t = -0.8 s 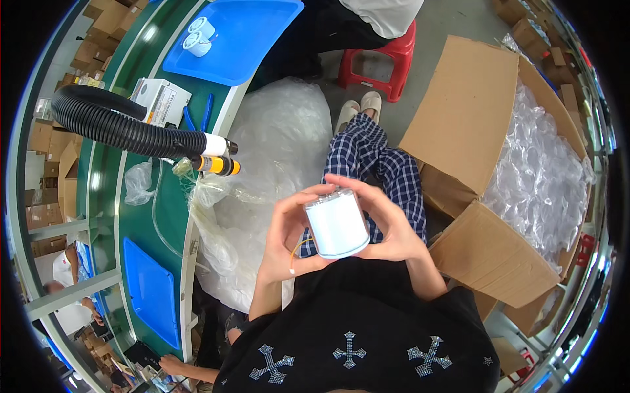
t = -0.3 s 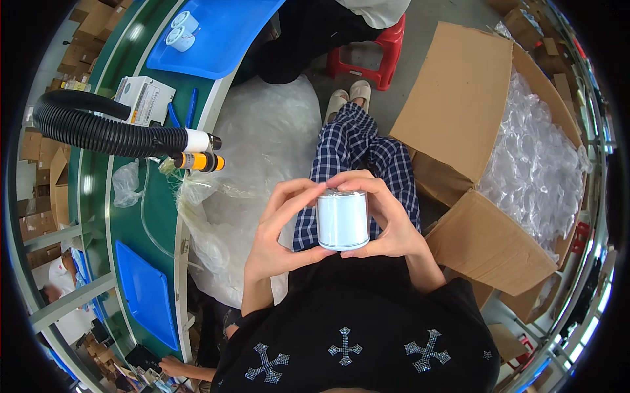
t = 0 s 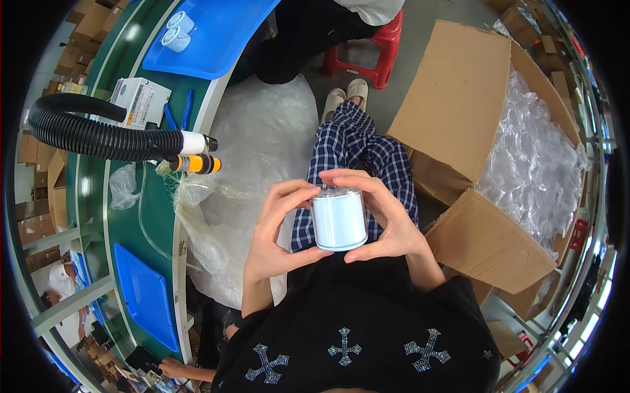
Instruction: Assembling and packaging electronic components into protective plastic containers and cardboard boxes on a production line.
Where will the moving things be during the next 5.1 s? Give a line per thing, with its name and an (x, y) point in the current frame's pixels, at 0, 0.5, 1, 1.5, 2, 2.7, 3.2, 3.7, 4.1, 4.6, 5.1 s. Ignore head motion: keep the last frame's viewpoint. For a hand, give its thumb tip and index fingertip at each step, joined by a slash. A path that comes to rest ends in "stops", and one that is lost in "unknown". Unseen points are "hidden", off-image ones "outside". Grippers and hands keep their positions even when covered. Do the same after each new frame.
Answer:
light blue cylindrical component with wires: (339, 220) (336, 224) (330, 210) (329, 194) (325, 224) (326, 213) (338, 252) (349, 233) (349, 245) (347, 227) (355, 219)
clear plastic cylindrical cover: (339, 217) (337, 222) (330, 207) (328, 192) (319, 226) (297, 224) (282, 338) hidden hidden hidden hidden
left hand: (329, 247)/(318, 191) (328, 246)/(318, 194) (327, 242)/(300, 186) (330, 224)/(294, 184) (331, 242)/(313, 208) (306, 240)/(289, 198) (275, 326)/(294, 324) (265, 301)/(274, 302) (121, 209)/(122, 209) (117, 181)/(112, 184) (100, 191)/(101, 189)
right hand: (347, 258)/(338, 181) (345, 183)/(332, 189) (365, 210)/(355, 183) (351, 219)/(352, 174) (338, 252)/(337, 189) (338, 230)/(332, 186) (328, 240)/(322, 256) (341, 217)/(332, 230) (345, 234)/(333, 238) (352, 213)/(329, 211) (365, 198)/(331, 203)

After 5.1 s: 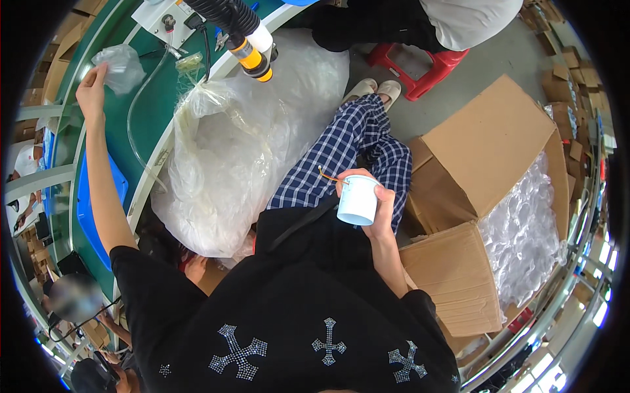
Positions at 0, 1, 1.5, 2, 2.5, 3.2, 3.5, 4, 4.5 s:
light blue cylindrical component with wires: (358, 199) (354, 197) (330, 184) (316, 225) (316, 161) (329, 164) (342, 156) (350, 190) (352, 192)
clear plastic cylindrical cover: hidden (132, 100) (135, 100) (235, 139) (293, 167) (325, 170) (336, 161) (338, 192) (340, 194)
left hand: (104, 66)/(104, 66) (250, 162)/(253, 152) (131, 113)/(122, 88) (227, 143)/(209, 113) (290, 192)/(271, 142) (319, 198)/(318, 132) (334, 190)/(326, 122) (336, 232)/(343, 145) (332, 209)/(351, 156)
right hand: (379, 184)/(339, 175) (369, 184)/(342, 176) (345, 181)/(334, 159) (344, 230)/(304, 188) (323, 186)/(334, 137) (333, 206)/(353, 132) (342, 195)/(362, 142) (344, 226)/(364, 143) (339, 229)/(365, 153)

